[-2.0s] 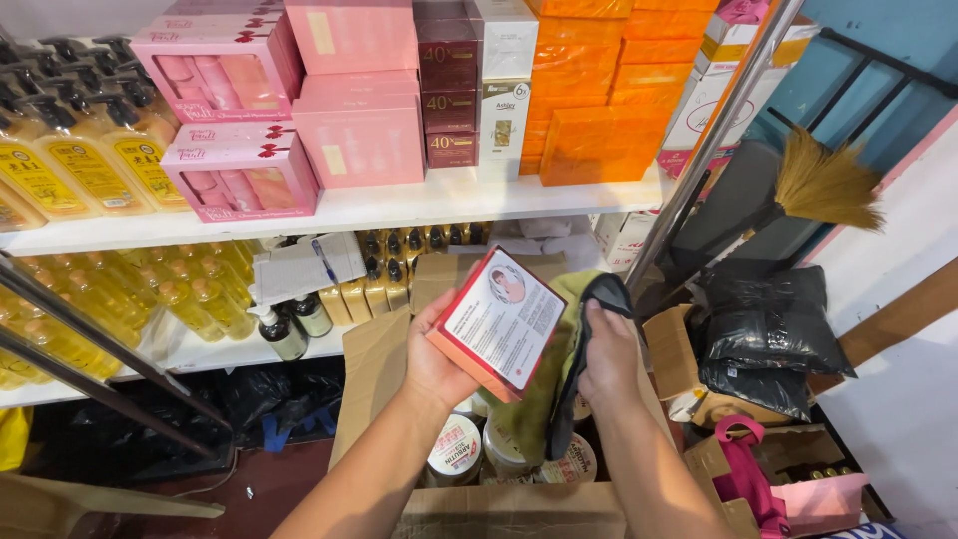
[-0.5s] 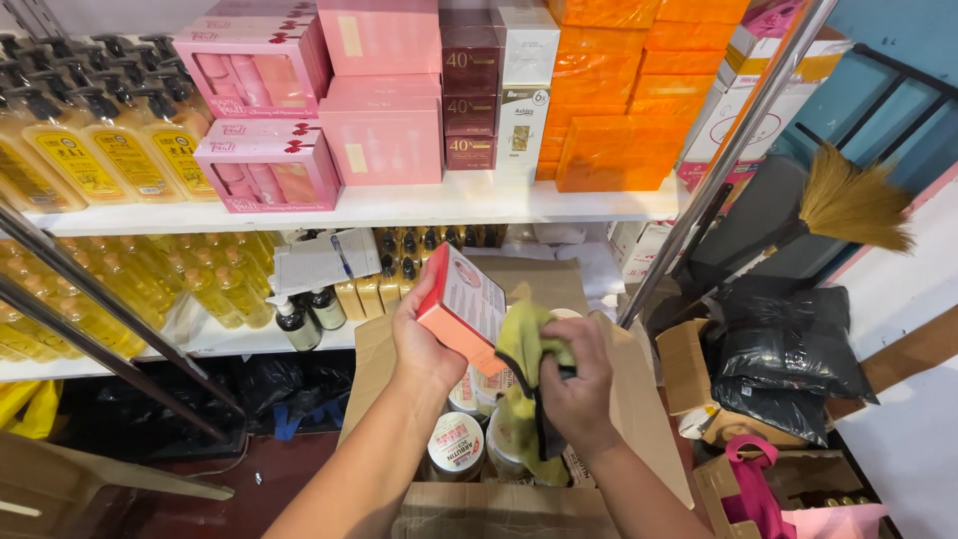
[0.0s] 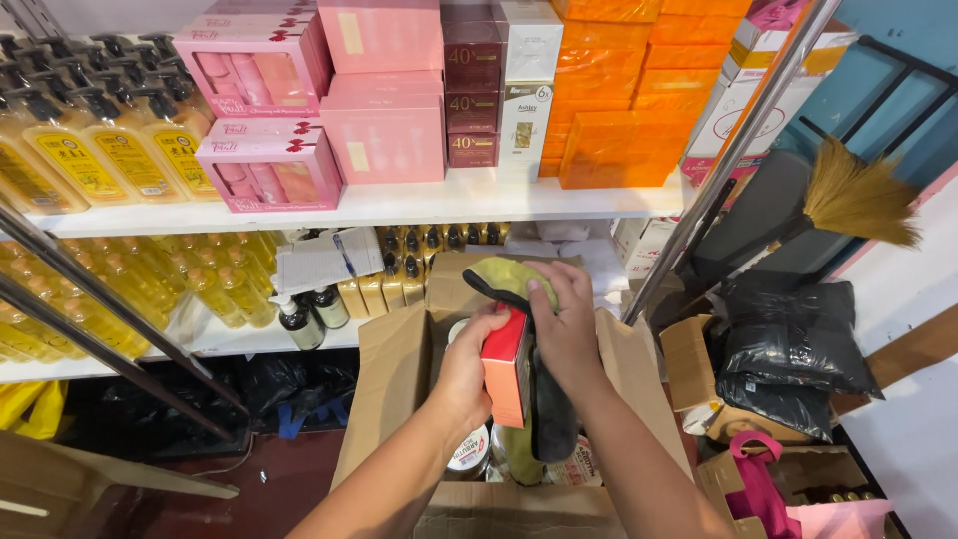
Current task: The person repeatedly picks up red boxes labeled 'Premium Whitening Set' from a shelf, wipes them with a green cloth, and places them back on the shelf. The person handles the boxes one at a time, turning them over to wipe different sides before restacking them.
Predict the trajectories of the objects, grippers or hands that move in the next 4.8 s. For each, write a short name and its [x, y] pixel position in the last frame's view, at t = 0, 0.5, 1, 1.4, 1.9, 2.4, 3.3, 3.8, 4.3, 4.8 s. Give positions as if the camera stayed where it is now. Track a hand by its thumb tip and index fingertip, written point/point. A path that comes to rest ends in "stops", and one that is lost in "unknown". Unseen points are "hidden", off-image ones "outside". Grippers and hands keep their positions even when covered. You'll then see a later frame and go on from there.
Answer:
red Premium Whitening Set box: [506, 364] [512, 350] [489, 332] [487, 291] [541, 315] [514, 291] [515, 280] [563, 261] [606, 221] [538, 167]
green and grey cloth: [536, 359] [535, 351] [520, 358] [516, 360] [541, 387] [576, 355] [571, 386] [598, 414] stops
left hand: [499, 314]/[512, 303] [508, 311]/[516, 284] [480, 289]/[492, 266] [476, 257]/[473, 227] [489, 283]/[479, 270] [466, 272]/[487, 270] [462, 267]/[480, 267] [512, 235]/[526, 240] [555, 261]/[517, 206] [499, 225]/[458, 135]
right hand: [531, 289]/[527, 268] [541, 274]/[543, 256] [520, 317]/[517, 289] [505, 363]/[524, 294] [577, 310]/[577, 287] [596, 288]/[584, 279] [583, 312]/[586, 287] [613, 269]/[606, 245] [661, 234]/[658, 208] [603, 191]/[600, 170]

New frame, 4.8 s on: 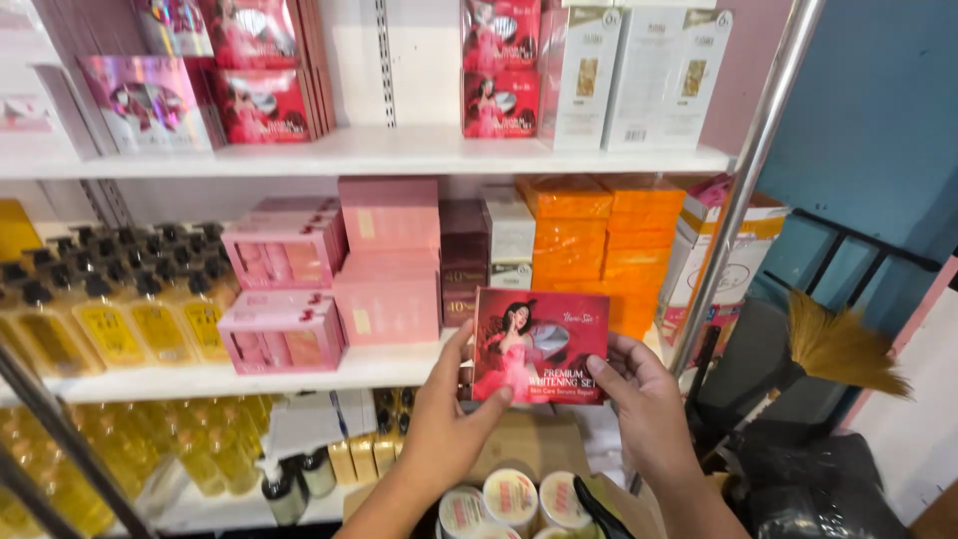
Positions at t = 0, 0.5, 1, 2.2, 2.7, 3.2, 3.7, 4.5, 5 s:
red Premium Whitening Set box: [540, 347] [472, 260] [497, 134] [497, 18] [495, 16] [494, 17] [505, 14] stops
left hand: [510, 395]/[473, 320] [430, 308]/[406, 232] [463, 186]/[434, 111] [479, 70]/[450, 20] [476, 97]/[457, 30] [477, 108]/[462, 34] [486, 94]/[471, 37] [437, 185]/[417, 133] [369, 184]/[342, 126]
right hand: [596, 359]/[592, 339] [527, 280]/[534, 266] [538, 142]/[544, 120] [495, 76]/[519, 29] [496, 90]/[510, 43] [492, 100]/[511, 42] [502, 101]/[517, 46] [470, 202]/[487, 136] [403, 209]/[417, 130]

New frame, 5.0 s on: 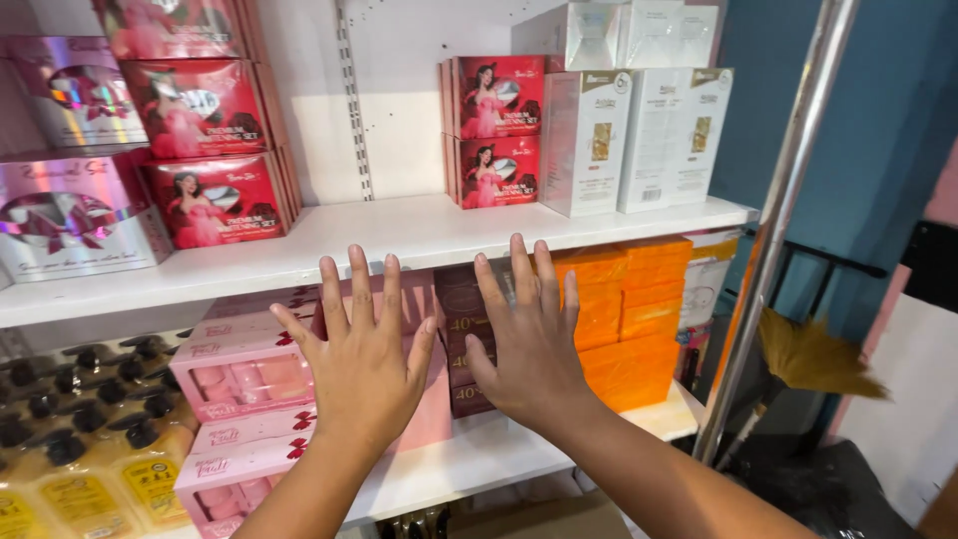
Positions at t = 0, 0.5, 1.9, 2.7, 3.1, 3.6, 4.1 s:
red Premium Whitening Set box: [169, 25] [169, 25] [169, 25] [169, 25] [176, 5] outside [170, 23]
left hand: [429, 321]/[388, 260] [348, 349]/[300, 279] [70, 291]/outside [124, 81]/outside [157, 52]/[74, 11] [145, 62]/[76, 8] [137, 84]/[69, 40]
right hand: [469, 342]/[484, 258] [397, 362]/[403, 273] [116, 271]/[79, 182] [135, 90]/[78, 7] [182, 49]/outside [198, 42]/outside [174, 52]/outside

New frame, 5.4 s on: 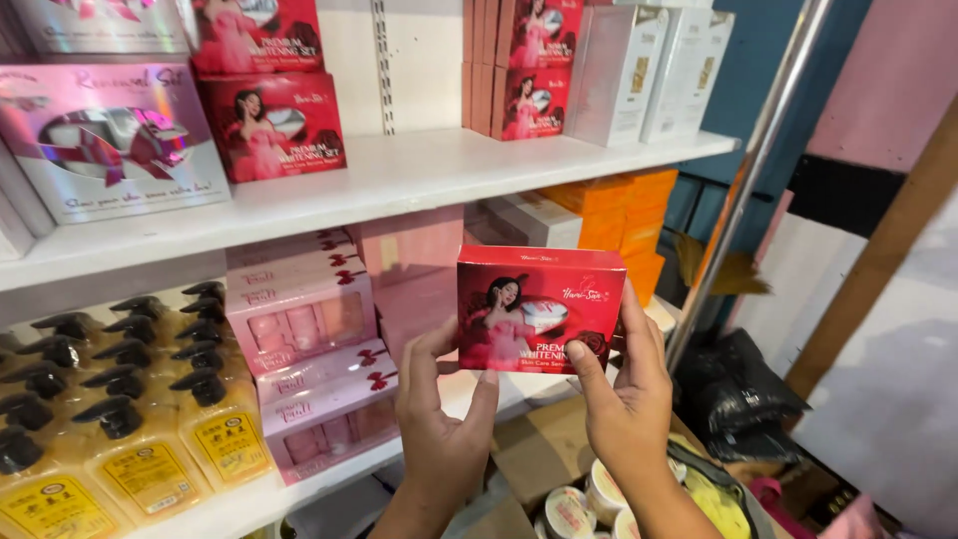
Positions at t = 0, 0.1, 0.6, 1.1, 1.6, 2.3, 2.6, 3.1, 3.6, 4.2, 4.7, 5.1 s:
green and grey cloth: [713, 497] [713, 497] [713, 497] [713, 497] [713, 497] [775, 491] [820, 469] [759, 471] [742, 483] [776, 485] [798, 436] [744, 487]
red Premium Whitening Set box: [539, 311] [547, 339] [554, 411] [644, 397] [738, 403] [723, 443] [705, 446] hidden hidden [652, 468] [664, 429] [661, 450]
left hand: [489, 372]/[457, 320] [493, 398]/[465, 349] [487, 469]/[478, 412] [573, 429]/[569, 409] [702, 408]/[704, 395] [686, 447]/[696, 444] [668, 448]/[674, 443] [663, 463]/[673, 447] [637, 495]/[618, 460] [602, 460]/[621, 448] [689, 440]/[618, 430] [629, 475]/[648, 451]
right hand: [572, 344]/[625, 278] [586, 368]/[633, 304] [597, 443]/[641, 373] [689, 415]/[707, 352] [786, 392]/[774, 352] [707, 519]/[703, 470] [750, 460]/[744, 432] [732, 529]/[712, 458] [675, 477]/[663, 422] [719, 434]/[689, 419] [733, 446]/[734, 421] [729, 522]/[712, 472]

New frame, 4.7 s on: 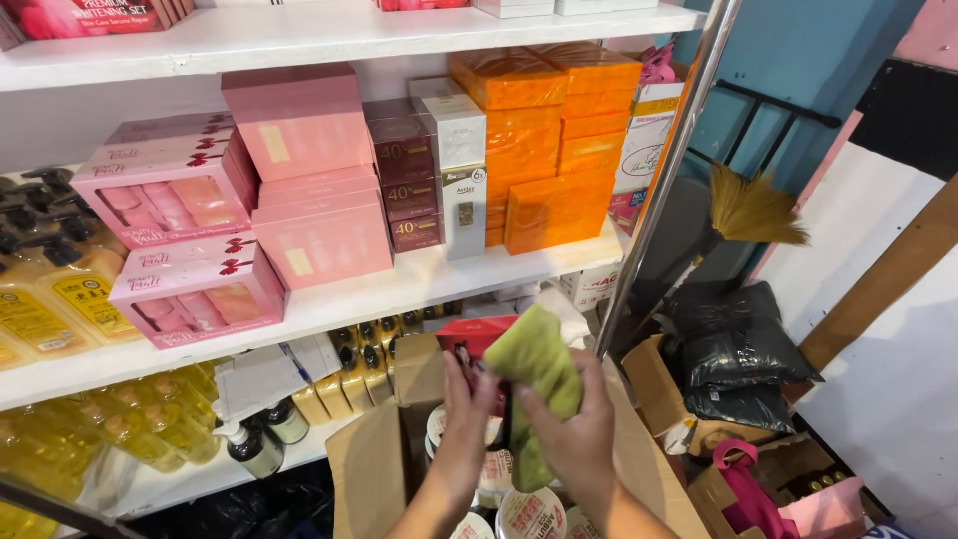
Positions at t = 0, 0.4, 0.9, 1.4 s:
green and grey cloth: [536, 382] [482, 423] [482, 405] [525, 399]
red Premium Whitening Set box: [479, 359] [462, 378] [449, 446] [473, 416]
left hand: [483, 372]/[448, 355] [416, 395]/[452, 377] [413, 411]/[459, 386] [426, 399]/[483, 373]
right hand: [526, 387]/[549, 364] [479, 457]/[478, 407] [483, 418]/[497, 362] [526, 354]/[514, 343]

